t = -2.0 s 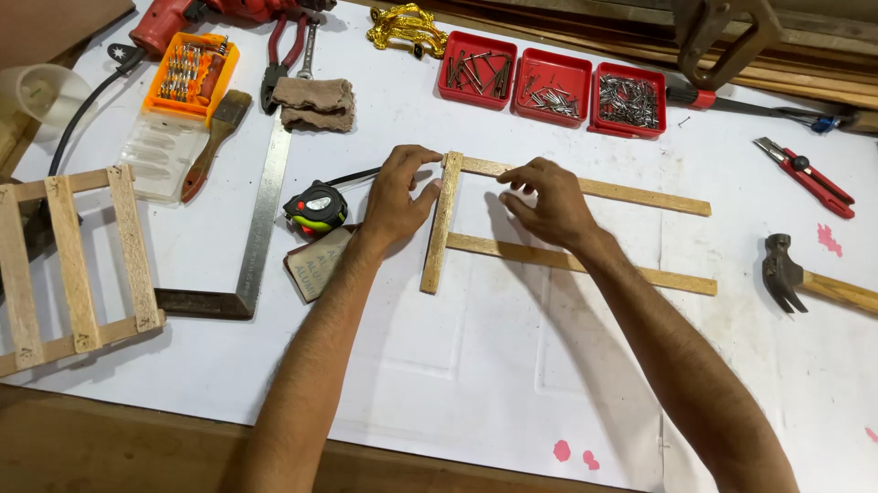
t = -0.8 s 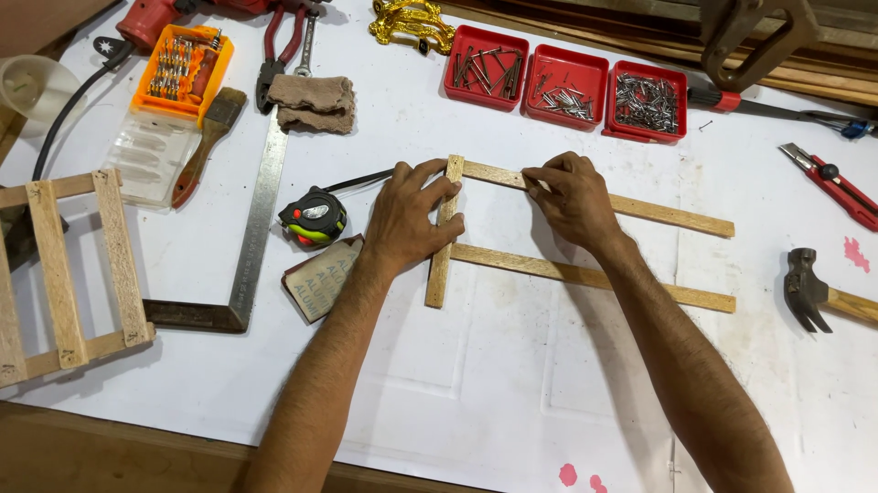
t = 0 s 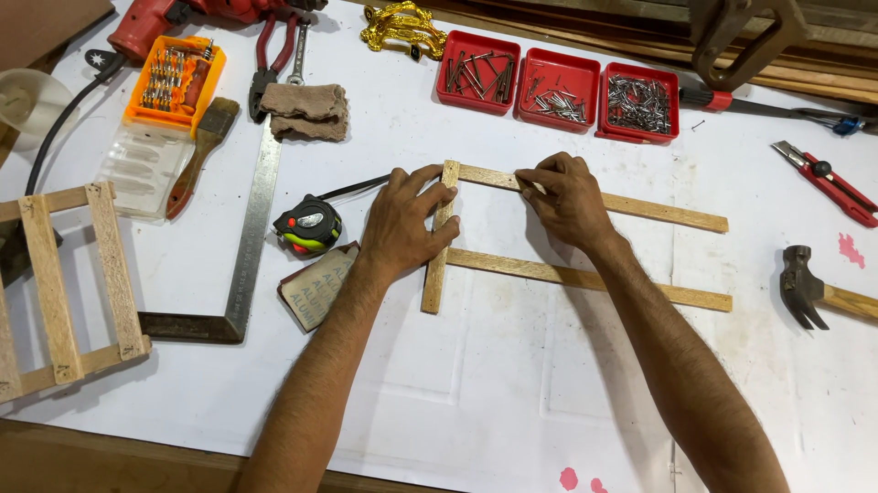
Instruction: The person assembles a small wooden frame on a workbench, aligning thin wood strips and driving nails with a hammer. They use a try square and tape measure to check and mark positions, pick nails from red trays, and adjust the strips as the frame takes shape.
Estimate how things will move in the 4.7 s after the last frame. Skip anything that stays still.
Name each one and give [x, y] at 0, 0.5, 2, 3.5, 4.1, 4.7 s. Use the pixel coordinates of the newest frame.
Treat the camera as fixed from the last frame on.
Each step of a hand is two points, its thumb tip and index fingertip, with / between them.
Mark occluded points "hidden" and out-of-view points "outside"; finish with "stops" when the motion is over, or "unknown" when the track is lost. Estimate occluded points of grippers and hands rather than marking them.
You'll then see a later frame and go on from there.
small steel nail: hidden hidden hidden [820, 193] [867, 307] hidden
left hand: [453, 223]/[448, 199] [450, 224]/[446, 197] [612, 101]/[617, 81] [824, 207]/[819, 194] [858, 308]/[855, 297] [846, 272]/[844, 263]
right hand: [524, 192]/[518, 177] [520, 192]/[516, 176] [636, 102]/[637, 95] [838, 181]/[866, 151] [876, 309]/outside [814, 294]/[820, 274]

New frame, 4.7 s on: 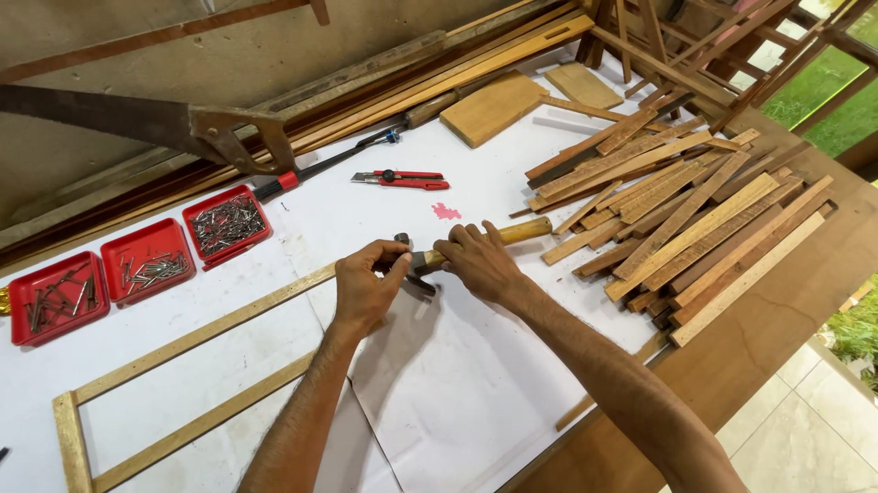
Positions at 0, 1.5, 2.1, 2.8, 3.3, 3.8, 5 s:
claw hammer with wooden handle: [466, 248] [146, 381] [155, 372] [92, 389] [100, 397] [139, 397] [141, 393]
small steel nail: hidden [40, 416] [85, 393] [80, 397] [79, 398] [85, 399] [92, 397]
left hand: [407, 256]/[407, 249] [33, 420]/[36, 411] [81, 393]/[81, 385] [79, 398]/[79, 395] stops
right hand: [442, 268]/[436, 251] [127, 377]/[145, 373] [146, 373]/[166, 370] [91, 387]/[91, 356] [101, 395]/[85, 363] [141, 399]/[115, 374] [138, 398]/[123, 370]

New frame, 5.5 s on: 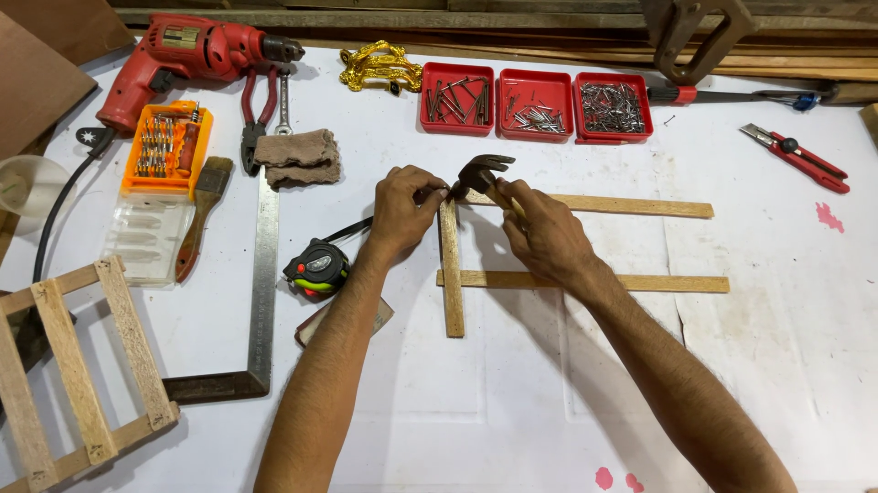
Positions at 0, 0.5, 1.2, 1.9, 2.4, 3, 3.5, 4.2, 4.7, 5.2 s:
claw hammer with wooden handle: [532, 220] [520, 210] [560, 178] [574, 176] [574, 176] [574, 176] [581, 173] [527, 208] [516, 224] [523, 217]
left hand: [444, 192]/[445, 189] [445, 195]/[444, 191] [443, 195]/[444, 192] [453, 214]/[436, 185] stops
right hand: [506, 220]/[505, 191] [505, 211]/[498, 179] [534, 182]/[517, 165] [508, 195]/[504, 182] [476, 207]/[469, 197] [490, 202]/[481, 189] [558, 182]/[562, 162] [510, 206]/[499, 162] [496, 220]/[480, 184] [499, 209]/[485, 173]

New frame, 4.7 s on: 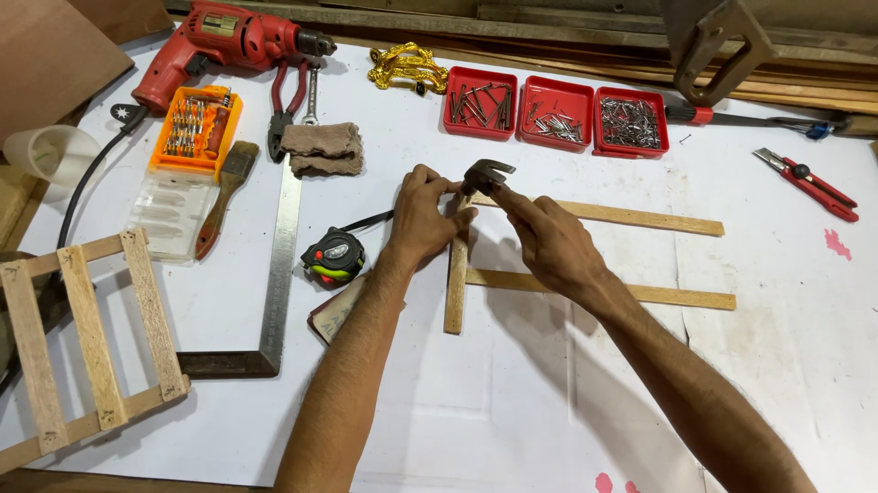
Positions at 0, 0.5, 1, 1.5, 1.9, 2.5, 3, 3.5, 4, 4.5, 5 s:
claw hammer with wooden handle: [535, 225] [541, 217] [539, 224] [602, 230] [780, 277] [834, 360] stops
steel try square with dark handle: [277, 285] [277, 285] [277, 285] [277, 285] [277, 285] [277, 285] [277, 285] [277, 285] [277, 285] [277, 285] [256, 273]
short wood strip: [457, 260] [458, 261] [457, 262] [441, 251] stops
left hand: [475, 213]/[458, 188] [475, 214]/[456, 189] [475, 214]/[455, 190] [481, 194]/[464, 164] [713, 272]/[737, 197] [793, 337]/[834, 289] [772, 307]/[801, 265] [601, 276]/[607, 230] [322, 295]/[289, 253] [303, 291]/[265, 274] [292, 275]/[262, 278]
right hand: [514, 221]/[501, 184] [517, 210]/[507, 174] [516, 215]/[504, 184] [591, 218]/[597, 185] [765, 273]/[772, 250] [836, 351]/[852, 331] [829, 325]/[860, 291] [638, 269]/[655, 220] [354, 283]/[347, 243] [324, 272]/[314, 240] [350, 275]/[321, 228]

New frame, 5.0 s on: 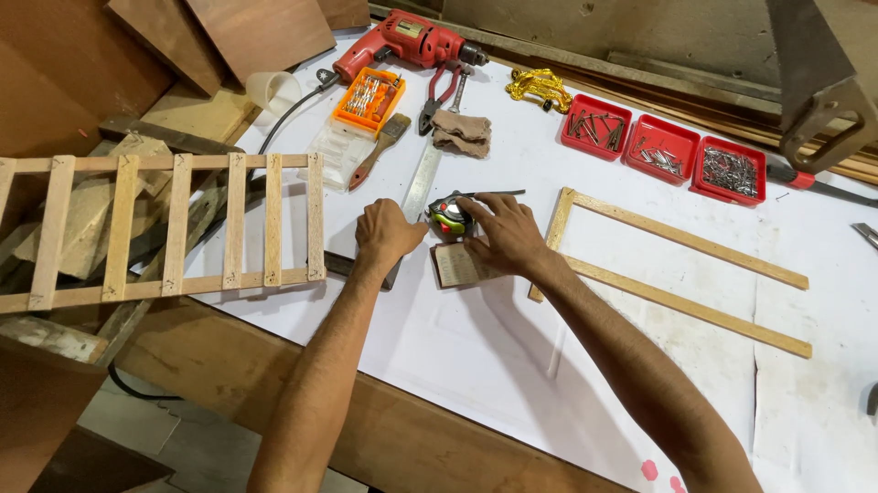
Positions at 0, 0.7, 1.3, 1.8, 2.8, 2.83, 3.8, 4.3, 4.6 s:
steel try square with dark handle: [409, 214] [453, 154] [768, 208] outside [649, 226] [643, 229] [619, 228] stops
long thin wood strip: [683, 238] [683, 238] [683, 238] [683, 238] [707, 239] [703, 242] [690, 244] stops
left hand: [424, 230]/[397, 227] [463, 180]/[450, 168] [759, 189]/[745, 183] [859, 340]/[864, 304] [580, 209]/[568, 197] [579, 213]/[567, 199] [579, 245]/[557, 202] [578, 242]/[555, 205] [580, 237]/[556, 209]
right hand: [469, 244]/[460, 198] [486, 213]/[488, 170] [740, 263]/[710, 270] outside/[854, 294] [669, 255]/[676, 228] [665, 257]/[671, 230] [634, 247]/[640, 225] stops

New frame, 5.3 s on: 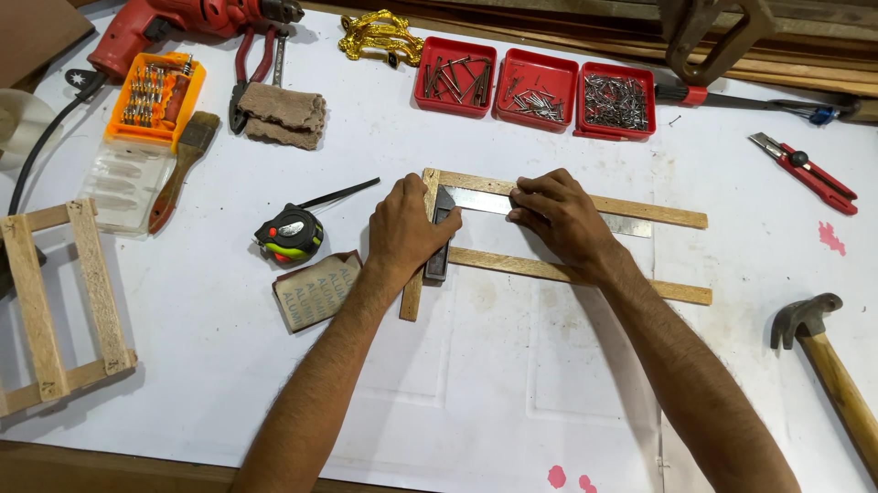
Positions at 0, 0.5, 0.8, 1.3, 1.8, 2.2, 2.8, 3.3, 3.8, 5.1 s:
claw hammer with wooden handle: [830, 373] [830, 373] [830, 373] [830, 373] [830, 373] [819, 367] [786, 305] [575, 247] [510, 217] [528, 214]
left hand: [456, 214]/[423, 194] [458, 213]/[425, 194] [458, 213]/[427, 194] [461, 215]/[420, 179] [659, 256]/[647, 211] [778, 354]/[796, 314] [779, 292]/[818, 269] [514, 230]/[513, 179] [441, 233]/[421, 200] [445, 228]/[426, 194]
right hand: [511, 219]/[511, 196] [523, 221]/[516, 195] [524, 221]/[515, 199] [532, 221]/[526, 196] [739, 284]/[749, 260] [798, 364]/[836, 331] [785, 297]/[803, 276] [551, 247]/[561, 219] [491, 206]/[498, 172] [506, 202]/[513, 169]

